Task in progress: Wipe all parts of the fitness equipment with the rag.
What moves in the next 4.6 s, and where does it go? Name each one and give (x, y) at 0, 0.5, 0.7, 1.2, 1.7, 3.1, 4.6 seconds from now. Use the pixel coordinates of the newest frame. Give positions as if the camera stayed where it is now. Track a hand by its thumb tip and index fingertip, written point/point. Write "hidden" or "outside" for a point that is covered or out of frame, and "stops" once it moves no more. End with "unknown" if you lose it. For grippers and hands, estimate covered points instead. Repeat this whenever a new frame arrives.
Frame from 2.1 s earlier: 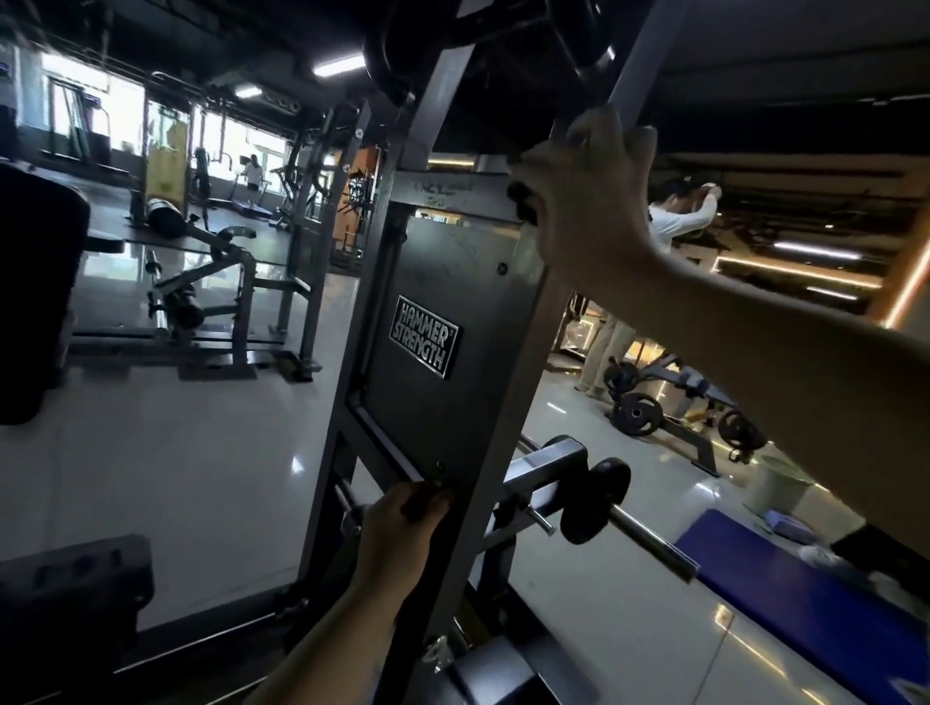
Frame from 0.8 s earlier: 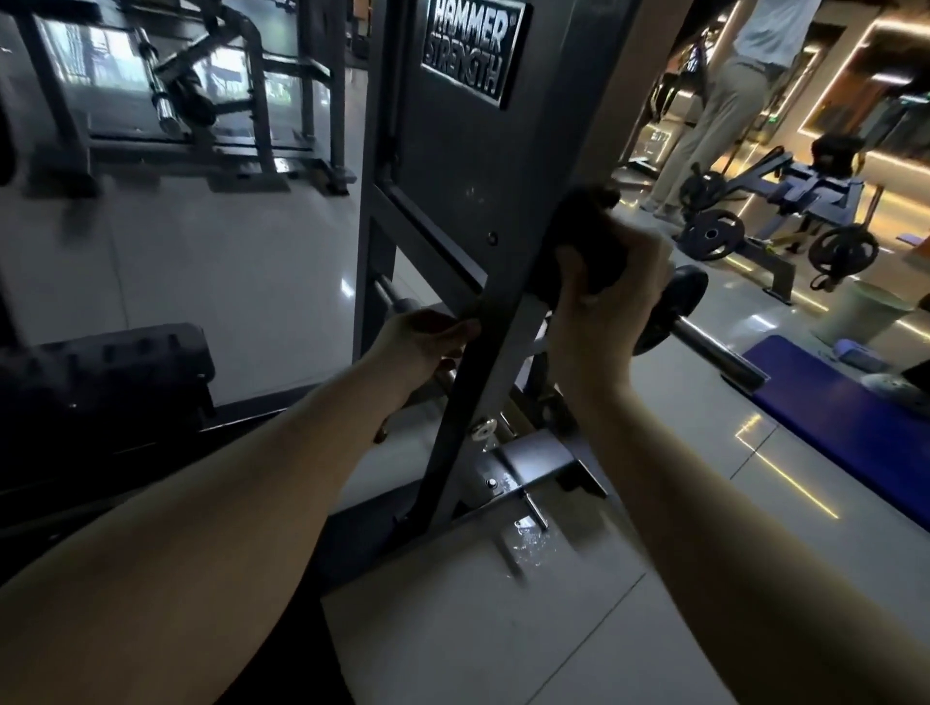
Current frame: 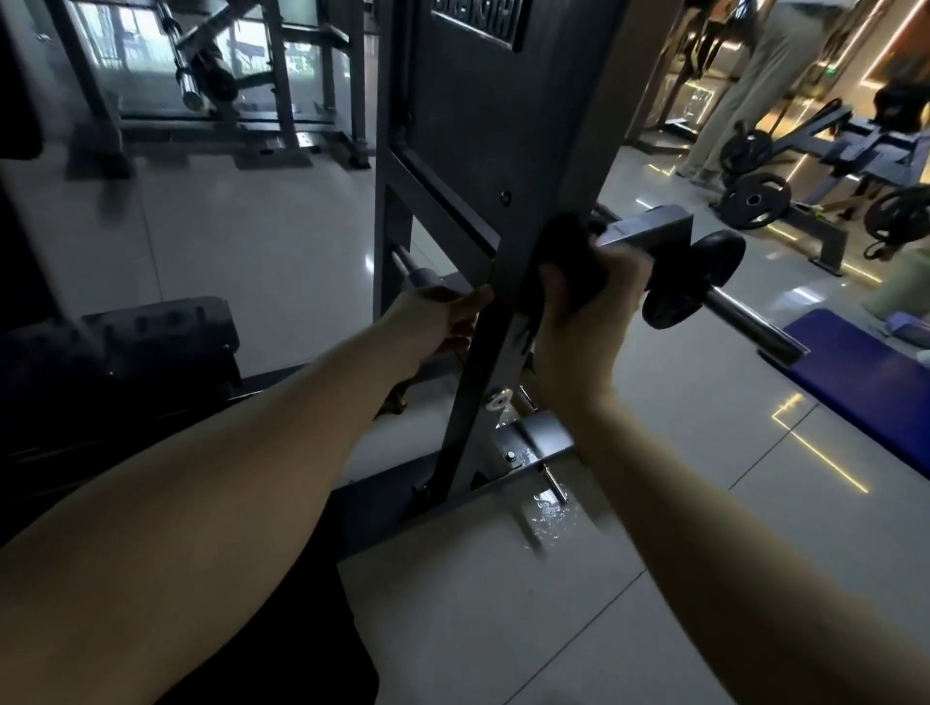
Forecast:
black rag: (570, 262) (527, 337) (540, 327) (537, 292) outside (482, 392) (455, 452)
left hand: (493, 293)/(482, 307) (501, 277)/(494, 311) (546, 296)/(543, 307) (510, 258)/(500, 258) outside (502, 403)/(473, 375) (468, 455)/(454, 448)
right hand: (552, 281)/(582, 264) (541, 330)/(549, 315) (552, 299)/(558, 277) (577, 281)/(566, 244) (629, 197)/(658, 126) (557, 354)/(540, 307) (515, 406)/(510, 381)

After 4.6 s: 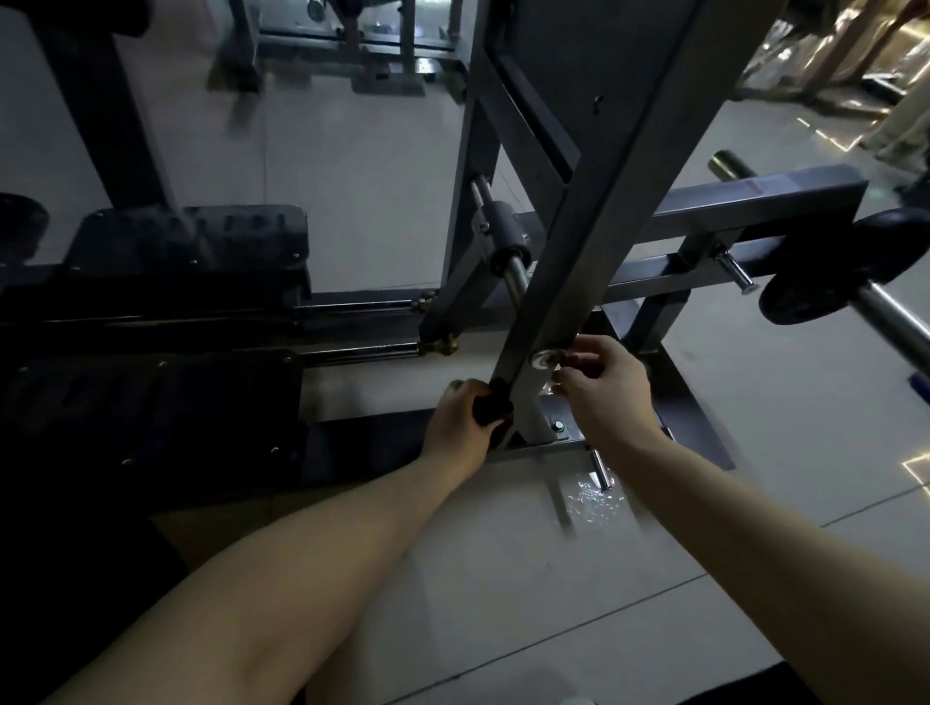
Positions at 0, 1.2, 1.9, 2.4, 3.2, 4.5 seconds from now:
black rag: (491, 408) (391, 389) (412, 243) (436, 300) (419, 304) (414, 308)
left hand: (504, 415)/(492, 404) (359, 347)/(334, 365) (330, 359)/(320, 354) (283, 420)/(287, 391) (292, 422)/(298, 380) (291, 421)/(296, 374)
right hand: (564, 373)/(565, 343) (381, 364)/(358, 354) (422, 244)/(407, 242) (429, 323)/(433, 327) (419, 329)/(415, 333) (401, 293)/(390, 280)

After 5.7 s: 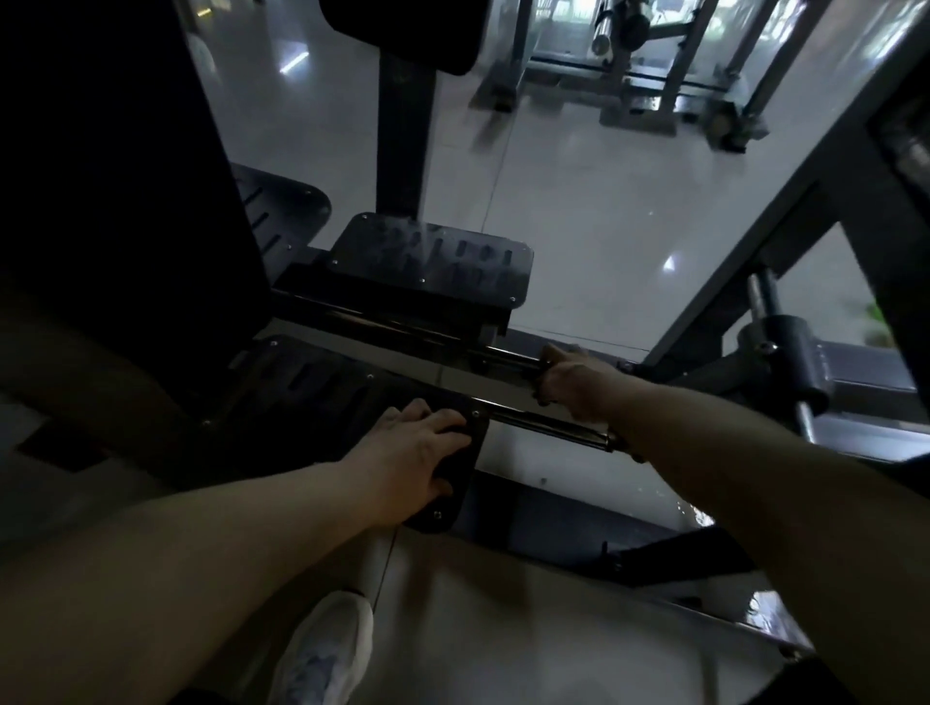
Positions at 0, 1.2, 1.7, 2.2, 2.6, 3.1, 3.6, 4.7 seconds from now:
black rag: (552, 375) (608, 423) (584, 468) (536, 516) (464, 564) (340, 589) hidden hidden
left hand: (454, 479)/(476, 426) (427, 499)/(457, 445) (413, 535)/(429, 474) (499, 532)/(506, 492) (451, 603)/(438, 545) (246, 571)/(265, 506) unknown
right hand: (554, 398)/(531, 395) (580, 436)/(572, 428) (594, 484)/(573, 466) (538, 541)/(540, 436) (472, 647)/(478, 508) (379, 623)/(353, 500) unknown

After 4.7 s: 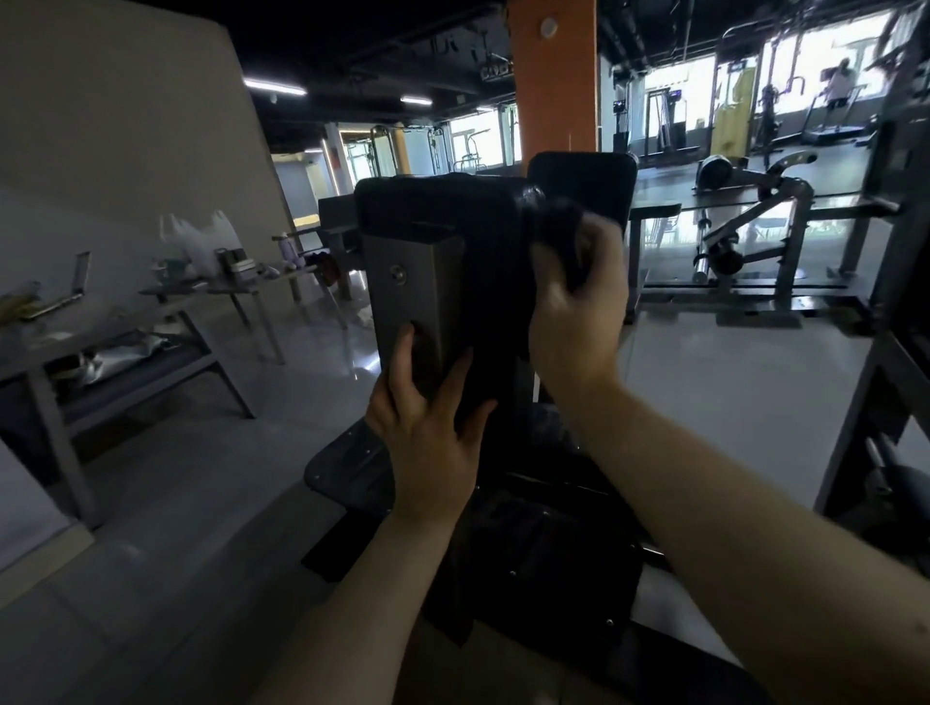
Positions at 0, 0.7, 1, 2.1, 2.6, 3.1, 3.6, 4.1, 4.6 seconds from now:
black rag: (561, 237) (557, 265) (532, 459) (551, 471) (496, 471) (466, 465) (482, 268) (459, 319) (466, 497)
left hand: (489, 394)/(465, 353) (487, 399)/(466, 362) (480, 410)/(463, 362) (470, 448)/(450, 409) (464, 480)/(461, 478) (441, 453)/(440, 420) (385, 405)/(374, 377) (404, 395)/(406, 401) (407, 404)/(389, 385)
right hand: (541, 252)/(555, 227) (531, 279)/(545, 253) (520, 469)/(524, 442) (523, 483)/(525, 458) (497, 499)/(499, 440) (476, 489)/(477, 462) (466, 272)/(471, 227) (456, 336)/(445, 279) (453, 499)/(450, 459)

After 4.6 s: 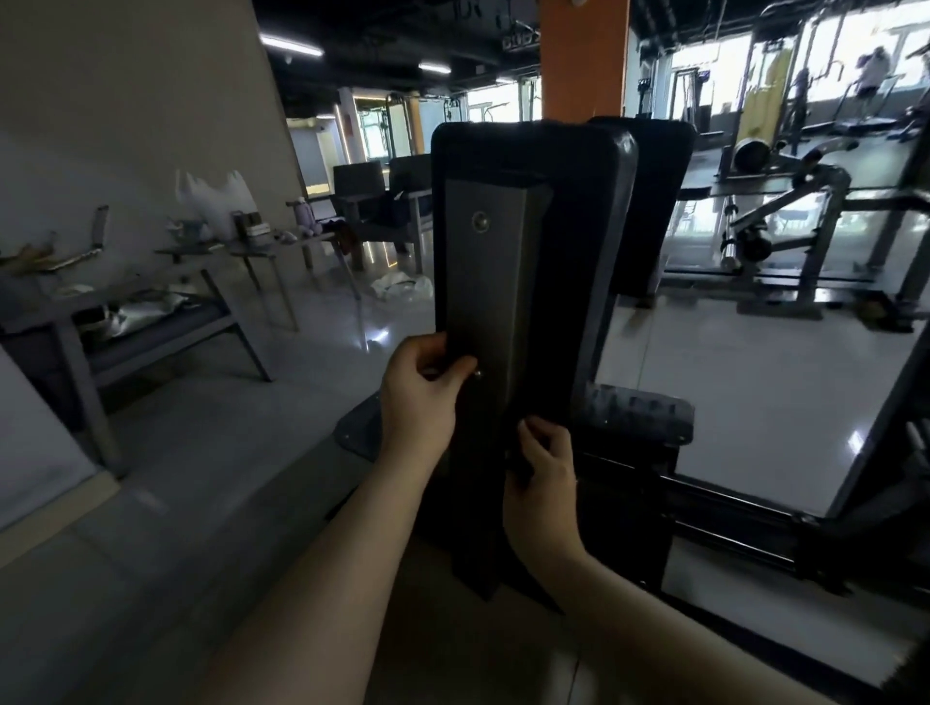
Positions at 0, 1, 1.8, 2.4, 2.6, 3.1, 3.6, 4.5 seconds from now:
black rag: (523, 451) (499, 465) (489, 550) (472, 578) (478, 543) (505, 399) (492, 437) (499, 387)
left hand: (470, 356)/(452, 337) (491, 390)/(449, 336) (497, 419)/(445, 370) (497, 416)/(449, 364) (490, 412)/(451, 367) (459, 392)/(451, 370) (450, 376)/(441, 367) (447, 370)/(433, 359)
right hand: (510, 453)/(508, 413) (481, 483)/(511, 421) (479, 577)/(505, 530) (482, 572)/(482, 548) (483, 534)/(491, 515) (518, 415)/(515, 370) (516, 442)/(501, 420) (531, 383)/(521, 360)

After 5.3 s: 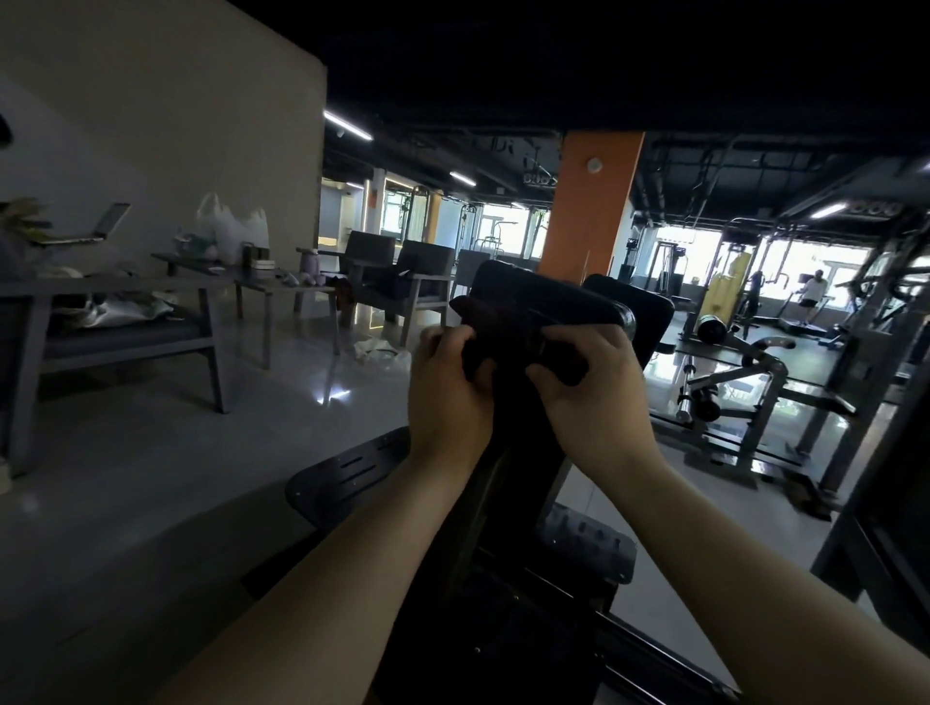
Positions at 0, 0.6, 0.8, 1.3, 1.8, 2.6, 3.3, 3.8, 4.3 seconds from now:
black rag: (509, 337) (453, 452) (468, 400) (426, 507) (423, 526) (399, 628) (363, 659) (355, 639) (388, 658)
left hand: (487, 360)/(485, 341) (474, 472)/(470, 464) (487, 420)/(483, 407) (434, 524)/(441, 525) (429, 541)/(422, 525) (406, 637)/(397, 644) (375, 661)/(376, 666) (378, 614)/(374, 606) (395, 661)/(390, 668)
right hand: (535, 368)/(545, 333) (584, 385)/(565, 322) (571, 389)/(563, 323) (547, 427)/(544, 364) (522, 514)/(507, 457) (479, 607)/(472, 550) (472, 617)/(461, 561) (468, 616)/(461, 560) (471, 627)/(462, 570)

